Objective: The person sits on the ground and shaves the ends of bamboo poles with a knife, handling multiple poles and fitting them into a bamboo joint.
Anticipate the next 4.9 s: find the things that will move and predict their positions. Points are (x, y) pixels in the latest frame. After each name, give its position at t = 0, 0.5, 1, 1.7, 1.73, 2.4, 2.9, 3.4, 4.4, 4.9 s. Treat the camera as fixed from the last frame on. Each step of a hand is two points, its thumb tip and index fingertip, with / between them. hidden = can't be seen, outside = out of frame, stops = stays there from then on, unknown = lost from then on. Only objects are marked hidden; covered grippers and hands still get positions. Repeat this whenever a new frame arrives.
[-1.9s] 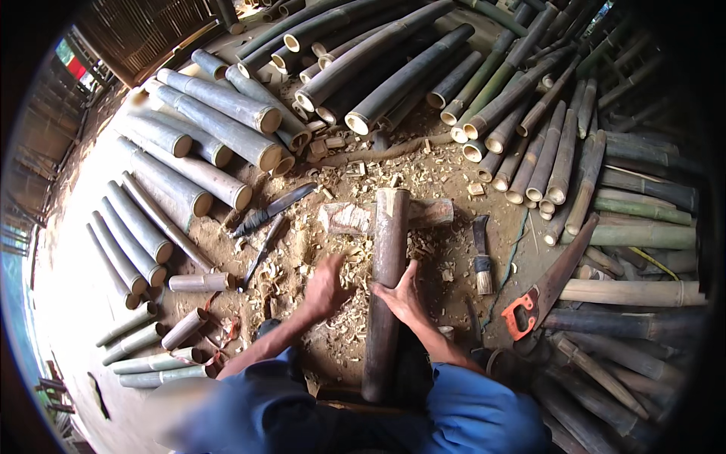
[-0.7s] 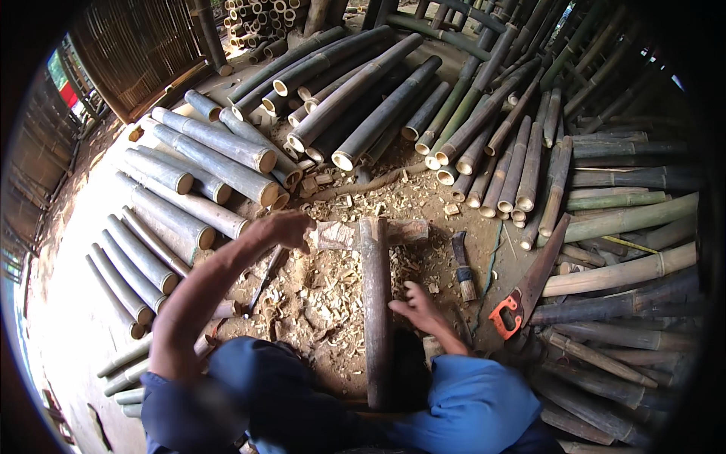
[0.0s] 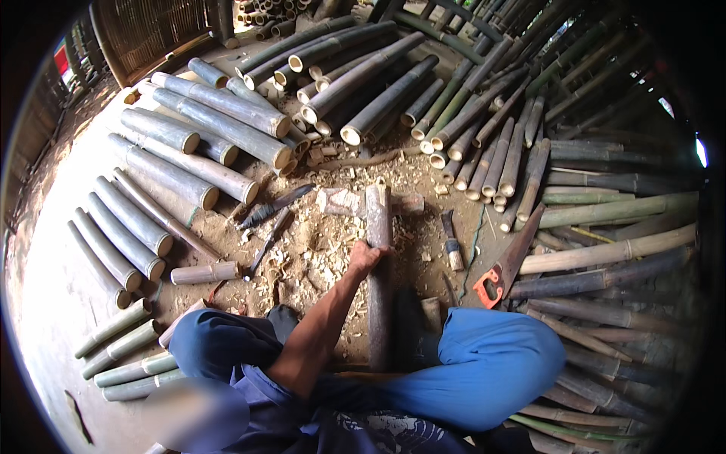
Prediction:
thick gray-brown bamboo workpiece: (380, 276) (390, 258) (388, 240) stops
large knife with dark handle: (276, 205) (276, 205) (291, 214) (425, 217) (419, 218) (407, 281) (408, 277) (405, 277) stops
light brown bamboo pole: hidden (191, 445) (191, 445) (191, 445) (191, 445) (191, 445) (191, 445) (191, 445) (191, 445) outside
left hand: (396, 254)/(387, 259) (379, 245)/(362, 241) (283, 225)/(275, 215) (197, 260)/(170, 224) (161, 282)/(137, 251) (246, 449)/(261, 453) (248, 448)/outside (233, 434)/(244, 453) (223, 426)/(220, 445) (209, 429)/(216, 428)
right hand: (478, 367)/(486, 364) (475, 365)/(479, 365) (421, 270)/(425, 265) (413, 234)/(410, 228) (412, 237)/(408, 232) (382, 271)/(386, 271) (384, 268)/(387, 267) (383, 268)/(385, 269) (380, 268)/(382, 270) (379, 271)/(380, 272)

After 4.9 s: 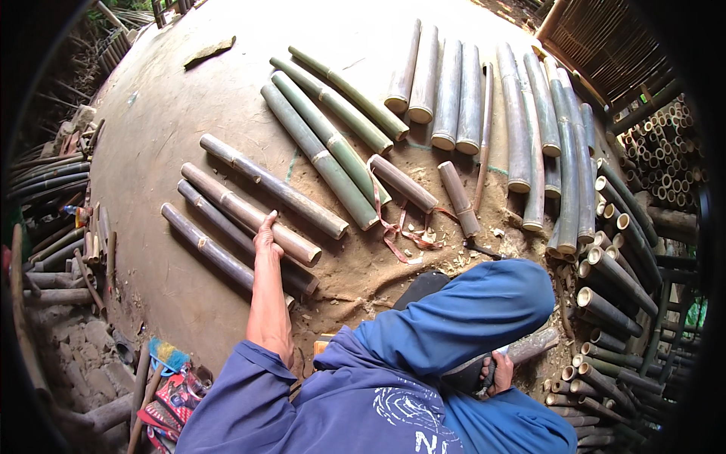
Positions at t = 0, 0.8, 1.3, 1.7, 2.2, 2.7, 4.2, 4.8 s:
large knife with dark handle: (489, 373) (498, 348) (507, 352) (549, 359) (520, 380) (518, 358) (519, 361) (523, 378)
light brown bamboo pole: (251, 215) (606, 189) (604, 306) (596, 324) (592, 318) (575, 314) (604, 285) (618, 328)
left hand: (275, 212)/(274, 217) (582, 101)/(568, 103) (558, 323)/(556, 303) (553, 341)/(549, 328) (556, 326)/(554, 310) (545, 320)/(542, 309) (592, 277)/(587, 272) (604, 342)/(604, 323)
right hand: (496, 351)/(493, 351) (490, 349)/(486, 345) (495, 361)/(494, 354) (537, 371)/(549, 371) (516, 375)/(516, 372) (505, 347)/(498, 364) (506, 352)/(497, 364) (512, 373)/(512, 370)

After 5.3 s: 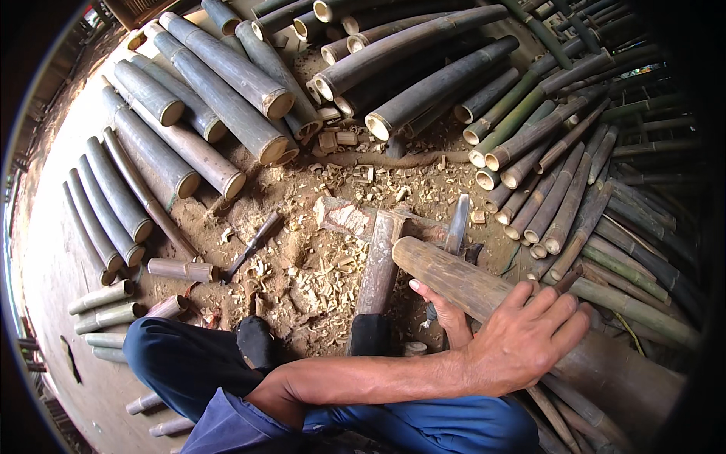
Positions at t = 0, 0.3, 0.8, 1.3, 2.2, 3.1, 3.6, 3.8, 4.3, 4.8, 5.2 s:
large knife with dark handle: (455, 234) (435, 220) (425, 221) (429, 232) (438, 252) (365, 204) (364, 205) (368, 202) (360, 208) stops
light brown bamboo pole: (533, 325) (527, 297) (518, 297) (528, 287) (183, 222) stops
worn green bamboo mallet: (415, 350) (415, 350) (415, 350) (415, 350) (415, 350) (433, 343) (544, 241) (572, 235) (545, 228) (612, 208) (501, 218)
left hand: (555, 344)/(582, 303) (551, 312)/(565, 280) (550, 322)/(563, 292) (547, 299)/(567, 259) (397, 266)/(395, 235) (353, 205)/(335, 197) (354, 208)/(333, 198) (357, 207)/(340, 198) (351, 214)/(322, 201) (346, 210)/(317, 197) (349, 207)/(321, 199)
right hand: (427, 282)/(426, 271) (427, 267)/(427, 256) (436, 253)/(437, 240) (459, 274)/(461, 267) (430, 270)/(436, 248) (426, 386)/(446, 363) (531, 314)/(540, 256) (551, 301)/(555, 240) (528, 294)/(544, 227) (586, 226)/(596, 161) (498, 258)/(503, 209)

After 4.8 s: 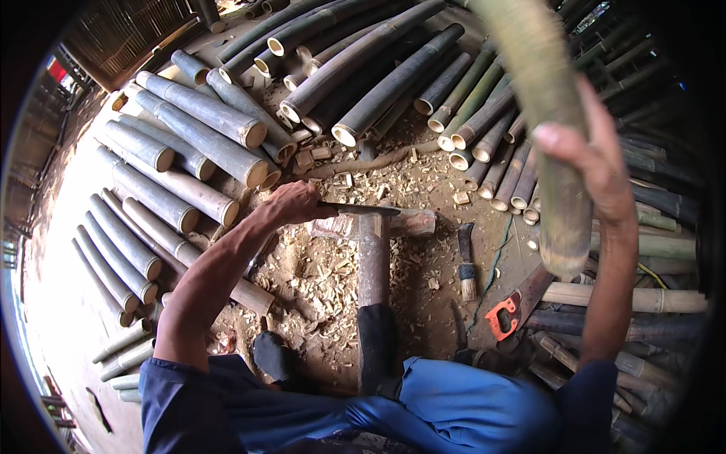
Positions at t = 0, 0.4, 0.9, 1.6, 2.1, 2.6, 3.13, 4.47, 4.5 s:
large knife with dark handle: (346, 208) (350, 207) (350, 209) (348, 210) (346, 211) (346, 213) (342, 242) (343, 255) (344, 254)
worn green bamboo mallet: (556, 125) (467, 179) (474, 194) (419, 256) (566, 133) (441, 220) (488, 253) (417, 316) (420, 327)
left hand: (336, 214)/(310, 209) (339, 211)/(313, 210) (343, 212)/(315, 214) (347, 219)/(316, 219) (342, 219)/(313, 224) (339, 225)/(321, 224) (321, 249)/(316, 235) (314, 256)/(314, 250) (314, 256)/(315, 249)
right hand: (532, 148)/(535, 95) (468, 211)/(470, 173) (483, 218)/(483, 200) (416, 285)/(418, 264) (556, 166)/(542, 151) (455, 254)/(448, 233) (488, 263)/(477, 265) (450, 290)/(440, 268) (447, 288)/(439, 271)

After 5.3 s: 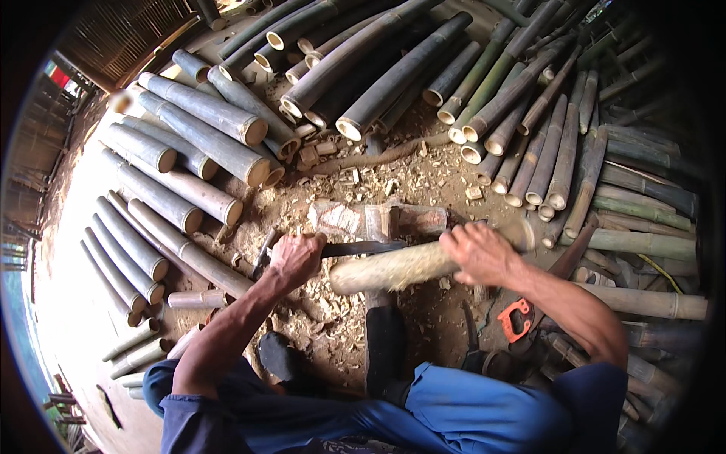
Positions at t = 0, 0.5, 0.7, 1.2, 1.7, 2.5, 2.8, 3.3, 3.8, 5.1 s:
large knife with dark handle: (344, 249) (351, 246) (345, 245) (347, 241) (318, 229) (357, 207) (357, 209) (349, 210) (353, 211) (351, 250)
worn green bamboo mallet: (429, 260) (432, 296) (411, 302) (429, 250) (476, 180) (465, 205) (460, 203) (460, 153) (503, 119) (462, 209)
left hand: (315, 249)/(316, 245) (319, 244)/(319, 241) (313, 246)/(312, 243) (319, 244)/(319, 235) (328, 219)/(331, 218) (346, 216)/(322, 217) (344, 217)/(319, 215) (339, 218)/(317, 216) (343, 218)/(322, 215) (330, 254)/(321, 242)
right hand: (459, 268)/(455, 249) (455, 262)/(451, 245) (442, 283)/(437, 264) (457, 251)/(446, 227) (479, 236)/(490, 198) (465, 255)/(474, 212) (460, 259)/(473, 211) (458, 209)/(471, 159) (474, 153)/(490, 110) (457, 238)/(458, 211)

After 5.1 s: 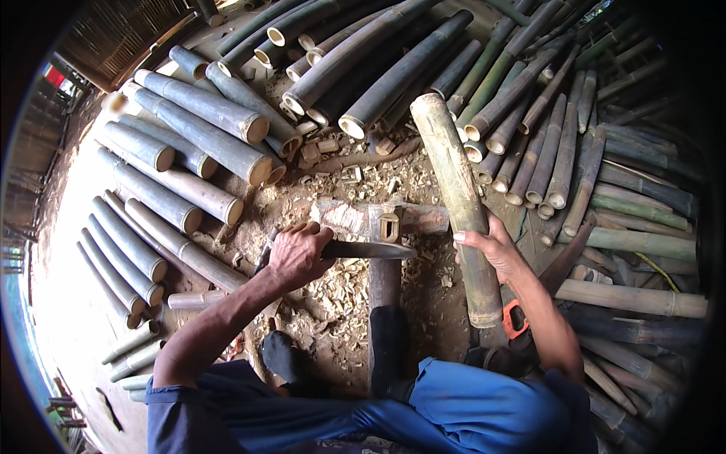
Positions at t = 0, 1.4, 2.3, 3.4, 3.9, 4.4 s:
large knife with dark handle: (352, 250) (343, 249) (345, 243) (347, 235) (348, 210) (339, 211)
worn green bamboo mallet: (463, 208) (420, 268) (430, 247) (421, 264) (451, 227) (432, 240)
left hand: (331, 253)/(322, 241) (313, 247)/(312, 246) (313, 245)/(312, 241) (324, 239)/(324, 234) (332, 216)/(310, 214) (328, 218)/(302, 215)
right hand: (459, 236)/(458, 209) (446, 275)/(436, 247) (449, 260)/(442, 233) (443, 274)/(431, 235) (453, 273)/(468, 226) (434, 270)/(451, 221)

